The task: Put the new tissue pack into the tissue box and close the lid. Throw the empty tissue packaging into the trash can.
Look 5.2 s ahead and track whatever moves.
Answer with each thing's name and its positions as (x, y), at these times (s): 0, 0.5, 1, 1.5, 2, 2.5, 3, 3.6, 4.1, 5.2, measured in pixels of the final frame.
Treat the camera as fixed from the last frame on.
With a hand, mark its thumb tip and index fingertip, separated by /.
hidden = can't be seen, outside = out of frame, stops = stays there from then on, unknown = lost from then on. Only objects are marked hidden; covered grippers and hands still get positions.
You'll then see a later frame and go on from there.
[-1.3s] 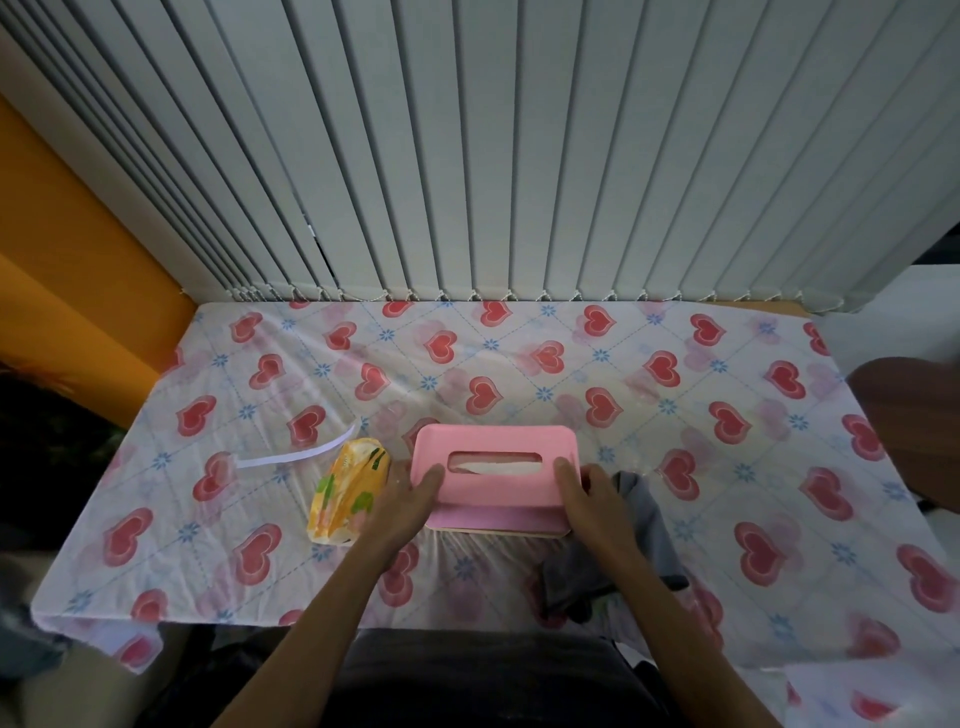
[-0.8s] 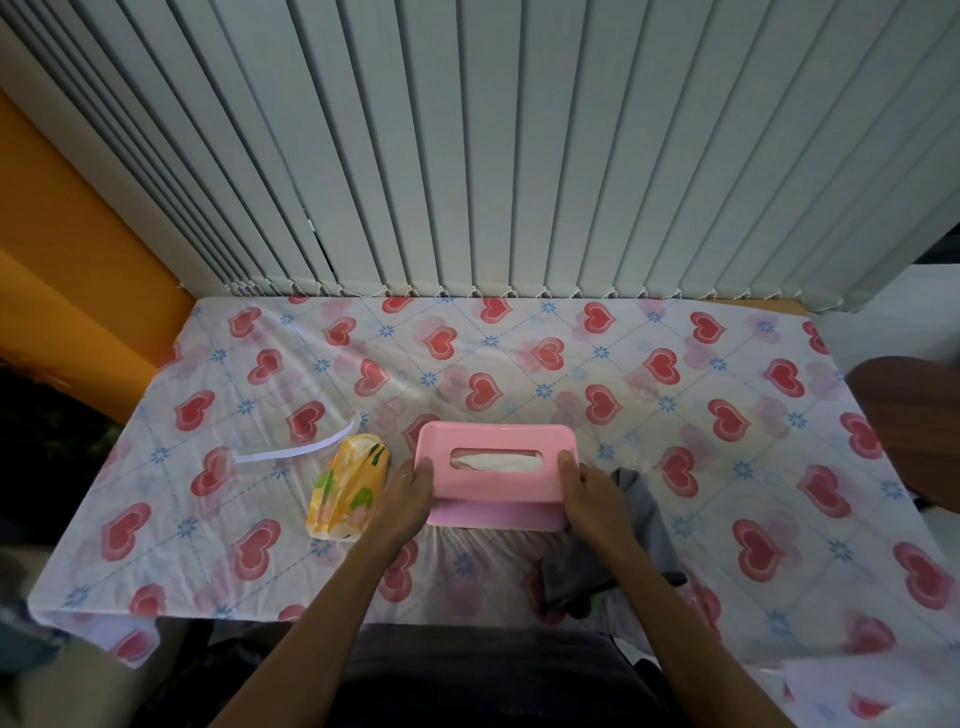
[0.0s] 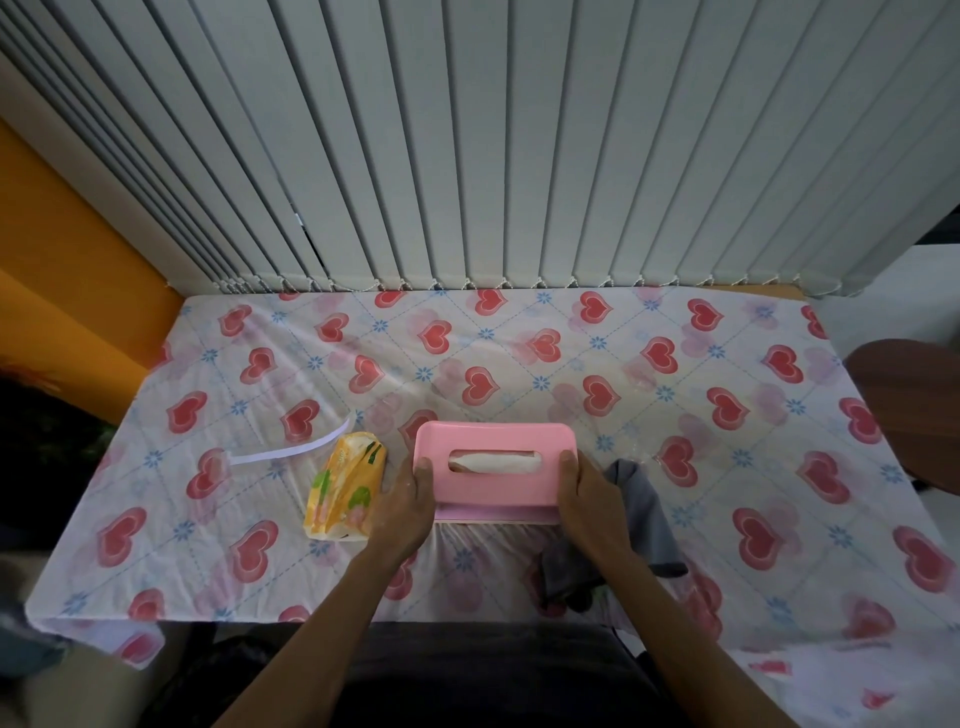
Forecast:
pink tissue box: (495, 470) (494, 470) (493, 469) (493, 469) (492, 469) (492, 472) (502, 403) (506, 401) (514, 397) (514, 397)
left hand: (423, 458)/(419, 454) (425, 433)/(427, 435) (448, 449)/(452, 420) (469, 453)/(472, 444) (431, 452)/(429, 426) (431, 449)/(427, 459) (434, 385)/(440, 393) (441, 392)/(446, 394) (327, 421)/(324, 419) (349, 451)/(360, 435)
right hand: (568, 454)/(559, 466) (560, 443)/(553, 476) (556, 453)/(558, 426) (525, 454)/(526, 445) (561, 444)/(569, 441) (560, 443)/(559, 454) (570, 382)/(559, 402) (569, 386)/(569, 404) (503, 455)/(503, 465) (370, 467)/(373, 450)

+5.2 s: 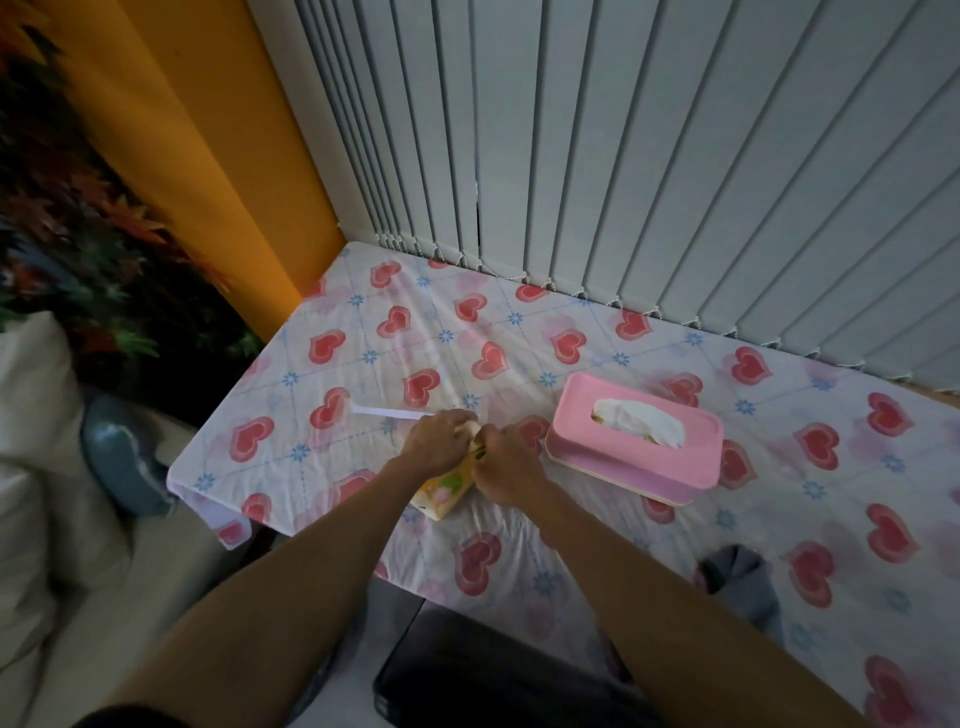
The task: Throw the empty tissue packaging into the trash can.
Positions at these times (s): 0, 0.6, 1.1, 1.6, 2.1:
yellow tissue packaging with white strap: (449, 480) (398, 521) (183, 632) (189, 677) (253, 654)
left hand: (463, 435)/(474, 421) (391, 461)/(411, 459) (151, 568)/(183, 551) (146, 654)/(171, 629) (235, 665)/(241, 641)
right hand: (480, 458)/(484, 441) (412, 485)/(419, 472) (185, 569)/(198, 571) (191, 628)/(191, 636) (255, 636)/(259, 634)

